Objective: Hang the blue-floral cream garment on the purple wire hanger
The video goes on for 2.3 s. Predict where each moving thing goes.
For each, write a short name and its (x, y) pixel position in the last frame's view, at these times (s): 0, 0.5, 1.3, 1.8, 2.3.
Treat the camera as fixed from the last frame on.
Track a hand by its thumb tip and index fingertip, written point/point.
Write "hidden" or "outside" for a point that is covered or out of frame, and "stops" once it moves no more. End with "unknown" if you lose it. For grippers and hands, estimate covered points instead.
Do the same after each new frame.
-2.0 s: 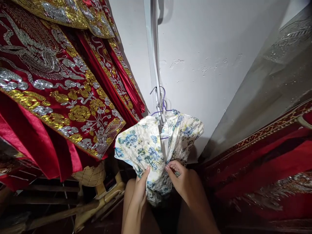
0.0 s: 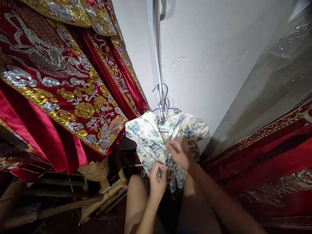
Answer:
blue-floral cream garment: (163, 144) (165, 143) (157, 139) (174, 149) (178, 174)
left hand: (166, 167)/(166, 172) (159, 138)/(160, 131) (124, 113)/(126, 115) (146, 138)/(147, 140) (179, 155)/(181, 144)
right hand: (168, 142)/(166, 147) (168, 125)/(166, 128) (161, 145)/(159, 147) (166, 161)/(165, 163) (172, 156)/(173, 158)

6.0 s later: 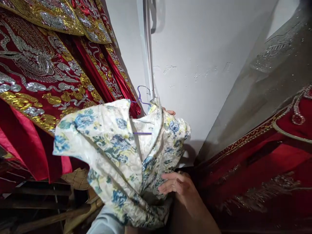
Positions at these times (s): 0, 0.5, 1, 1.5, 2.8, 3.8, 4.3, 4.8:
blue-floral cream garment: (129, 156) (142, 158) (149, 158) (149, 155) (152, 155) (158, 152) (163, 161) (152, 200)
right hand: (176, 181)/(163, 176) (166, 174)/(157, 178) (155, 175)/(159, 176) (166, 169)/(165, 172) (161, 139)/(161, 141) (162, 173)/(165, 176) unknown

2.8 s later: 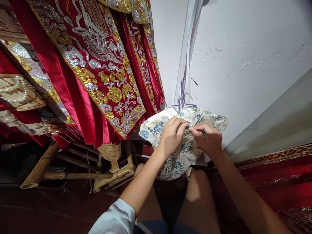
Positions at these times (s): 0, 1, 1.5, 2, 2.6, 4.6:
blue-floral cream garment: (179, 143) (181, 142) (191, 151) (179, 183) (177, 161) (186, 147)
left hand: (187, 123)/(189, 126) (149, 130)/(148, 134) (185, 151)/(183, 163) (184, 161)/(192, 162) (148, 156)/(151, 154) (154, 110)/(155, 112)
right hand: (191, 129)/(191, 131) (184, 163)/(187, 166) unknown

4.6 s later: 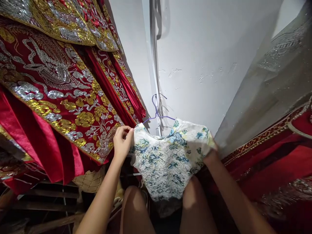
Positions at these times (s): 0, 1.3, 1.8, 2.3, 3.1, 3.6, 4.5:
blue-floral cream garment: (168, 159) (134, 187) (130, 193) (154, 150) (156, 156) (158, 156) hidden
purple wire hanger: (158, 120) (150, 152) (152, 150) (162, 120) (160, 125) stops
left hand: (133, 128)/(134, 129) (157, 120)/(173, 132) (170, 134)/(175, 131) (143, 164)/(146, 158) (165, 180)/(159, 168) (168, 182)/(160, 168) (151, 180)/(141, 175)
right hand: (208, 128)/(193, 131) (185, 163)/(182, 148) (173, 170)/(170, 150) (174, 139)/(175, 121) (169, 176)/(168, 174) (173, 177)/(173, 177) unknown

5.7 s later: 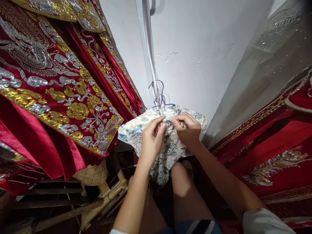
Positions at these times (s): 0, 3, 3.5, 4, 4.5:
blue-floral cream garment: (162, 140) (157, 164) (171, 186) (175, 161) (161, 146)
left hand: (164, 125)/(164, 121) (184, 171)/(185, 157) (154, 160)/(165, 164) unknown

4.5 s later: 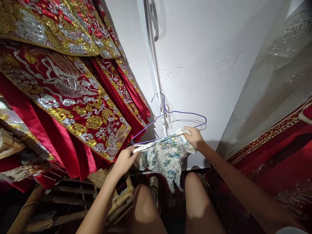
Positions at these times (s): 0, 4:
blue-floral cream garment: (166, 155) (160, 160)
right hand: (183, 133)/(182, 135) (180, 176)/(180, 174)

